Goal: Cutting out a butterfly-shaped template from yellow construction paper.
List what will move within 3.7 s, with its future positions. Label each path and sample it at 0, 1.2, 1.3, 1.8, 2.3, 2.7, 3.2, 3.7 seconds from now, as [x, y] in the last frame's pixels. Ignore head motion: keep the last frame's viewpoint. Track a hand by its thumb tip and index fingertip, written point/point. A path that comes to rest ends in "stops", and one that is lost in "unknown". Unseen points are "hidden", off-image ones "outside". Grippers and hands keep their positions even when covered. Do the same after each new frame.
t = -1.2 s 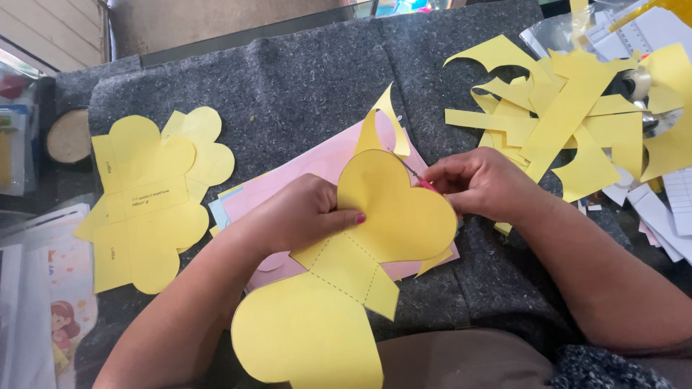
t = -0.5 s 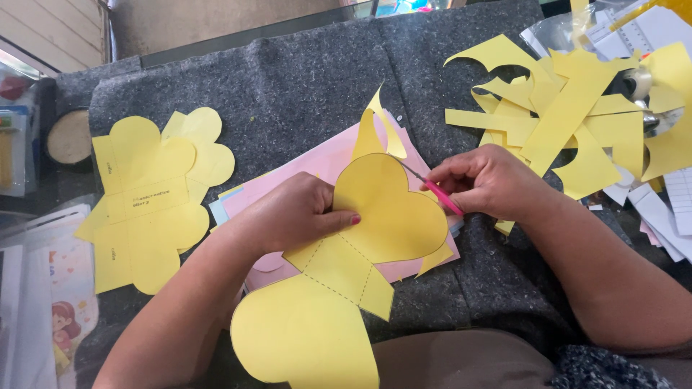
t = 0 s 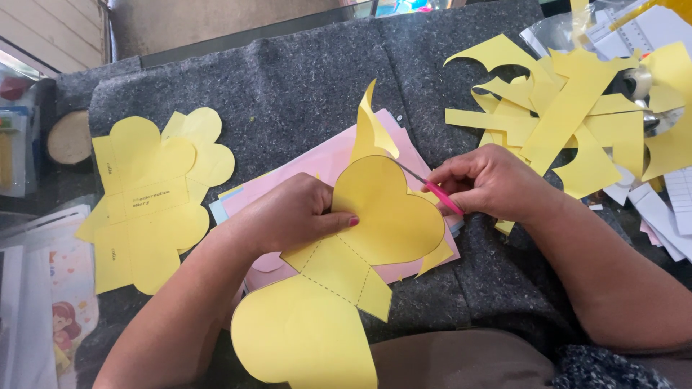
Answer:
yellow butterfly-shaped paper template: [335, 268] [336, 264] [328, 255] [191, 166] [155, 180] stops
pink-handled scissors: [430, 187] [447, 170] [450, 166] [453, 163] [450, 163] [458, 148] [457, 123] [579, 55]
large yellow paper offcut with curved edges: [371, 135] [371, 135] [371, 135] [371, 135] [371, 135] [371, 135] [407, 195] [500, 150]
left hand: [352, 224]/[325, 239] [352, 223]/[320, 233] [342, 212]/[308, 225] [166, 121]/[163, 138] [117, 134]/[78, 147] [296, 136]/[286, 128] [366, 126]/[374, 121] [365, 177]/[356, 151]
right hand: [439, 216]/[427, 189] [440, 193]/[440, 166] [442, 187]/[443, 162] [449, 182]/[441, 158] [445, 182]/[438, 159] [446, 174]/[443, 146] [441, 155]/[449, 90] [564, 74]/[597, 22]

